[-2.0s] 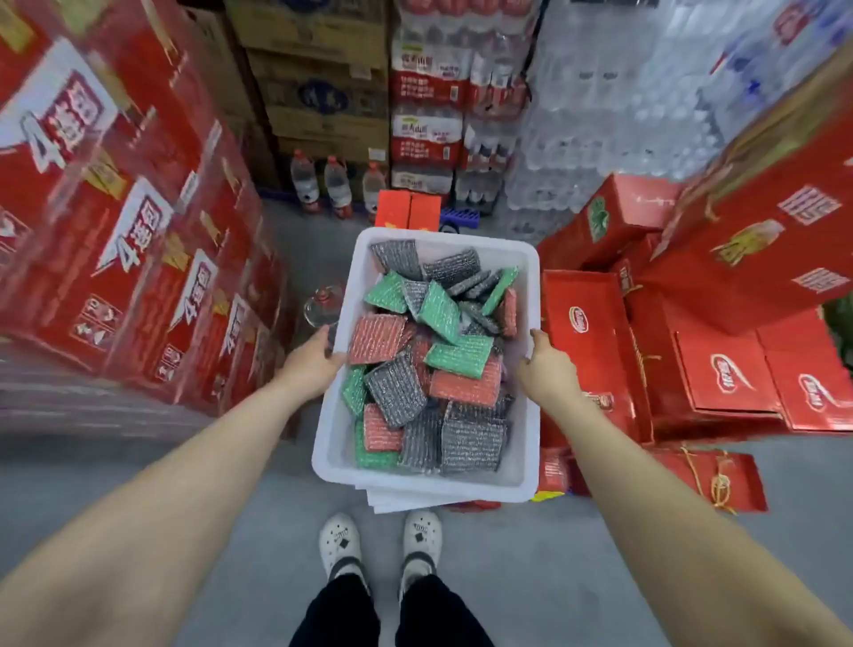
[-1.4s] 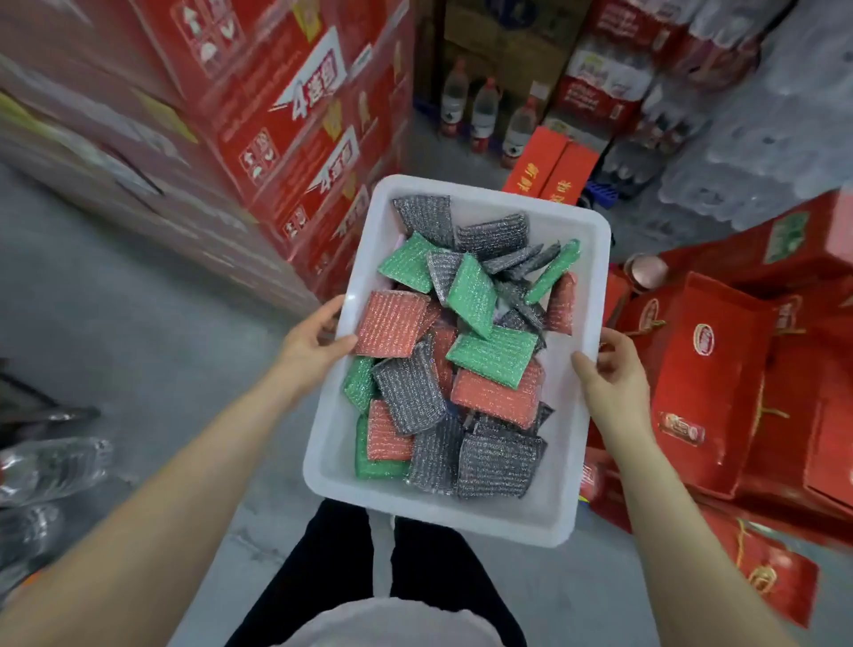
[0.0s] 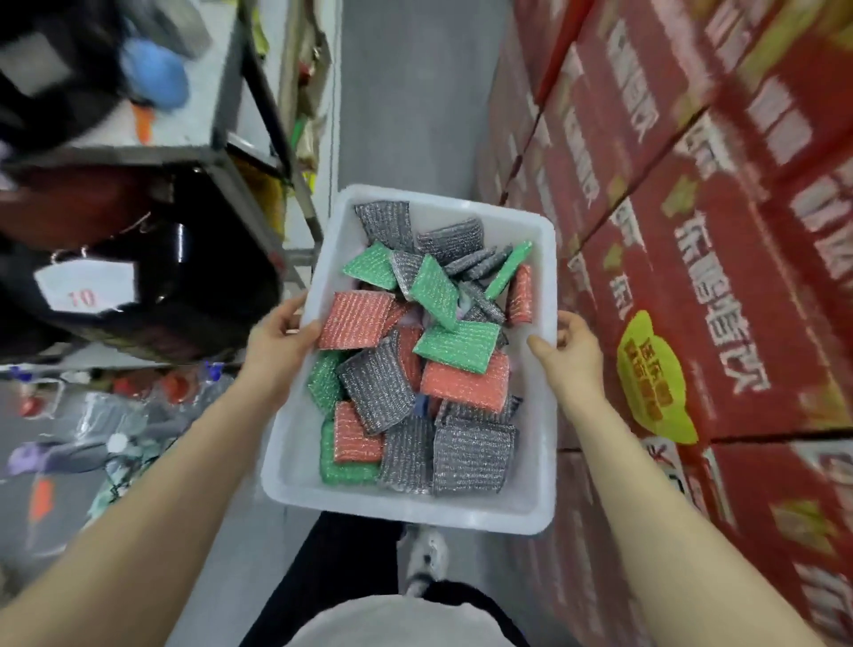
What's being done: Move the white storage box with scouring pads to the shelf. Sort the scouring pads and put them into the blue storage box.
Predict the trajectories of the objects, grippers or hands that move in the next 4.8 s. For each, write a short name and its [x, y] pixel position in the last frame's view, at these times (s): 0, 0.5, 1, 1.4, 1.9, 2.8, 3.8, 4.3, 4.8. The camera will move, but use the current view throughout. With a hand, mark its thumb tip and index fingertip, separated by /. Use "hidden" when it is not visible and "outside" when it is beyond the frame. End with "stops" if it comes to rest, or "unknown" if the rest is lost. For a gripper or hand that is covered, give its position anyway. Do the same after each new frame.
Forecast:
white plastic storage box: [416, 355] [387, 28] outside outside outside outside stops
green scouring pad: [458, 345] [419, 39] outside outside outside outside outside outside outside
green scouring pad: [435, 291] [393, 2] outside outside outside outside outside outside outside
gray scouring pad: [405, 271] outside outside outside outside outside outside outside outside
green scouring pad: [372, 265] outside outside outside outside outside outside outside outside
red scouring pad: [356, 320] [333, 27] outside outside outside outside outside outside outside
red scouring pad: [467, 383] [433, 96] outside outside outside outside stops
gray scouring pad: [377, 383] [361, 101] outside outside outside outside stops
gray scouring pad: [473, 456] [448, 158] outside outside outside outside stops
left hand: [322, 324]/[313, 294] [305, 30]/[286, 15] outside outside outside outside outside outside outside
right hand: [533, 336]/[550, 315] [477, 18]/[492, 8] outside outside outside outside outside outside outside

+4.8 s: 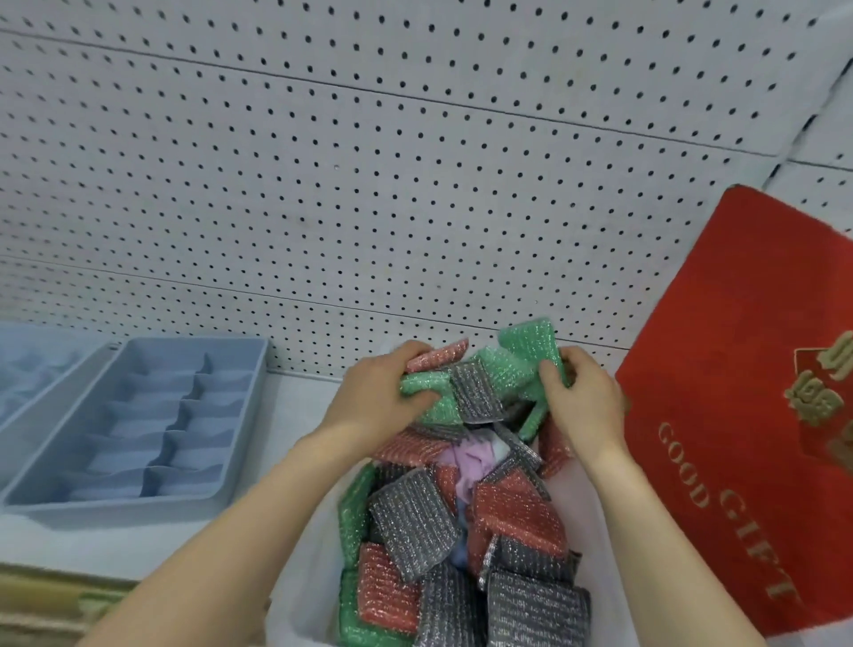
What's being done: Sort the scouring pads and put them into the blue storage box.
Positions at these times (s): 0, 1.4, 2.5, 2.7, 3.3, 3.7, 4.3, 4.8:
green scouring pad: [532, 347] [167, 363] hidden hidden hidden hidden hidden hidden
green scouring pad: [504, 370] [17, 317] [187, 343] [198, 350] [193, 344] stops
gray scouring pad: [475, 391] outside [30, 318] [45, 320] [85, 327] [184, 348] [188, 358] hidden
green scouring pad: [431, 396] outside outside [12, 353] [51, 357] [47, 354] [38, 361] [80, 353]
red scouring pad: [439, 356] outside outside outside [36, 321] [50, 321] [40, 326] [60, 321]
left hand: [444, 390]/[433, 342] outside outside [11, 339]/[5, 326] [51, 346]/[50, 332] [47, 342]/[38, 331] [39, 347]/[28, 337] [37, 321]/[58, 334]
right hand: [547, 360]/[558, 346] [185, 359]/[178, 347] [198, 337]/[200, 323] [224, 355]/[209, 336] [104, 327]/[104, 325] [202, 346]/[205, 339] [218, 381]/[201, 372] [99, 364]/[110, 349]

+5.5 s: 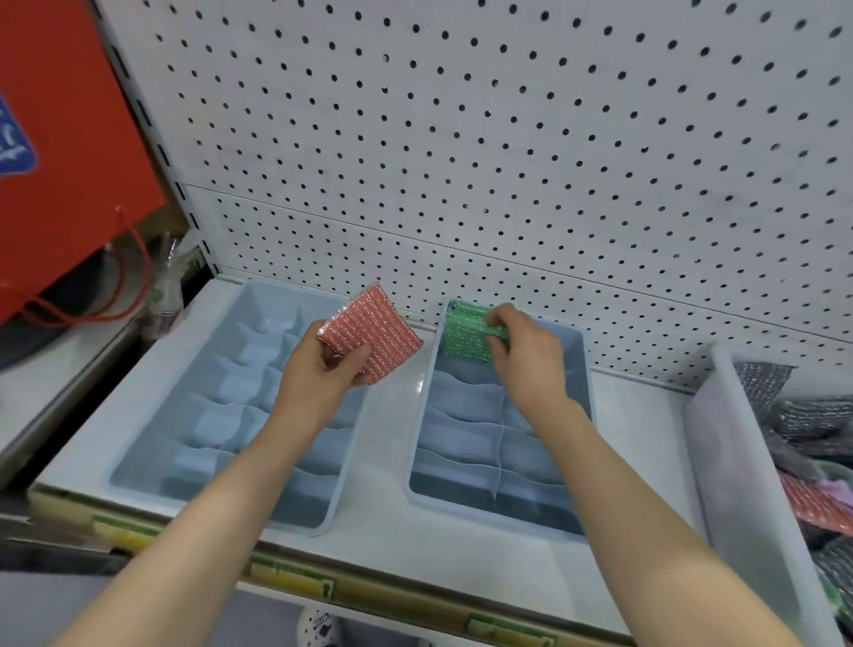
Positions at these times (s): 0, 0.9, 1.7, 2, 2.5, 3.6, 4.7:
red scouring pad: [372, 334] [476, 351] [458, 354] stops
red scouring pad: hidden hidden hidden hidden [821, 500] outside outside
left hand: [364, 346]/[350, 329] [427, 409]/[428, 365] [428, 401]/[430, 370] [579, 433]/[592, 402] [812, 538]/[811, 471] outside outside
right hand: [496, 338]/[494, 324] [497, 360]/[488, 333] [563, 411]/[558, 391] [843, 488]/[834, 452] outside outside outside

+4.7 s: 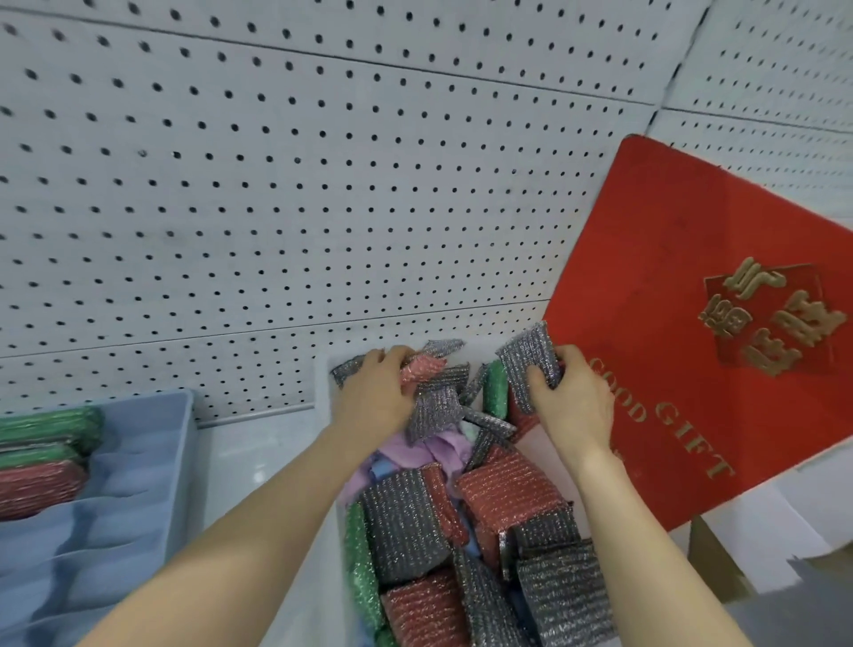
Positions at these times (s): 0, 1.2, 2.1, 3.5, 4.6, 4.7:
gray scouring pad: [529, 363] [302, 370] outside hidden hidden hidden
gray scouring pad: [440, 350] [171, 427] outside outside hidden hidden
gray scouring pad: [436, 407] [128, 360] outside outside outside outside
red scouring pad: [422, 368] [63, 440] outside outside outside outside
left hand: [415, 381]/[409, 343] [132, 437]/[111, 411] outside outside outside outside
right hand: [536, 362]/[555, 347] [302, 375]/[321, 355] [44, 502]/[18, 492] outside outside outside

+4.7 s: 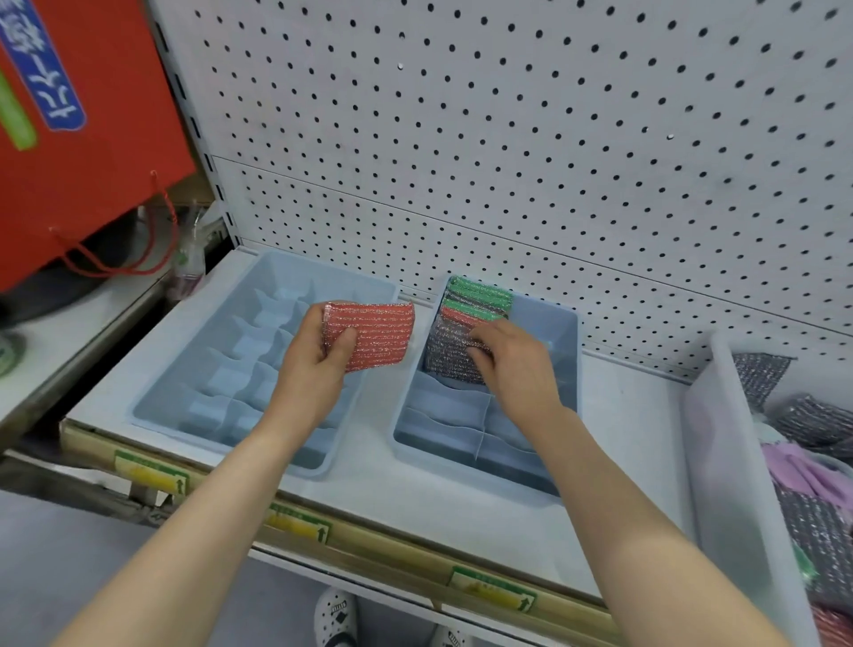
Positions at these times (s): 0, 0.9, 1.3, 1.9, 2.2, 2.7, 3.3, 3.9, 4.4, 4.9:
red scouring pad: [369, 335] [450, 361] stops
red scouring pad: hidden hidden hidden hidden outside outside outside [754, 404] [438, 372] [415, 387]
red scouring pad: hidden hidden hidden hidden hidden hidden hidden [666, 376] [368, 314] [368, 309]
red scouring pad: hidden hidden hidden hidden hidden hidden outside [529, 388] [382, 363] [383, 365]
gray scouring pad: [818, 544] [818, 544] [818, 544] [818, 544] [833, 574] [852, 564] outside [495, 324] [349, 318] [359, 320]
left hand: [350, 327]/[350, 312] [410, 392]/[416, 355] [404, 396]/[416, 365] [600, 431]/[621, 401] [845, 550]/outside outside outside [509, 325]/[493, 310] [348, 318]/[345, 303] [356, 313]/[352, 302]
right hand: [475, 352]/[474, 341] [470, 375]/[467, 352] [467, 383]/[461, 367] outside outside outside outside [680, 351]/[676, 329] [485, 370]/[475, 345] [465, 386]/[444, 368]

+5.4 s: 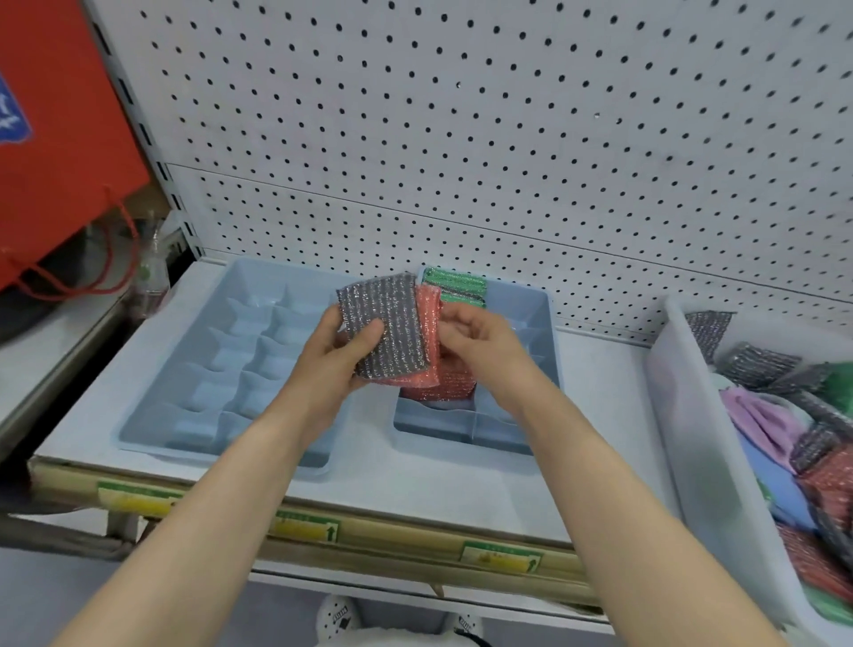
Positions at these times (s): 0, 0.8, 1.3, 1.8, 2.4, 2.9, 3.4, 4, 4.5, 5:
red scouring pad: [429, 320] [427, 383] [426, 377] [432, 374] [432, 374] [432, 374] [432, 374] [432, 374] [432, 374] hidden
red scouring pad: [416, 374] [388, 329] [398, 337] [448, 363] [432, 379] [422, 379] [422, 379] [422, 379] [422, 379] hidden
gray scouring pad: [382, 327] [346, 326] [354, 329] [358, 322] [357, 334] [464, 362] [423, 407] [376, 398] [376, 398] hidden
left hand: [380, 326]/[379, 308] [342, 328]/[329, 310] [346, 331]/[340, 310] [349, 325]/[350, 311] [342, 336]/[339, 317] [402, 393]/[399, 346] [401, 410]/[401, 370] [545, 410]/[559, 386] outside outside
right hand: [433, 327]/[419, 323] [455, 390]/[436, 365] [438, 387]/[438, 353] [461, 356]/[459, 337] [438, 394]/[444, 368] [477, 375]/[488, 349] [452, 418]/[435, 400] [685, 430]/[679, 405] outside outside

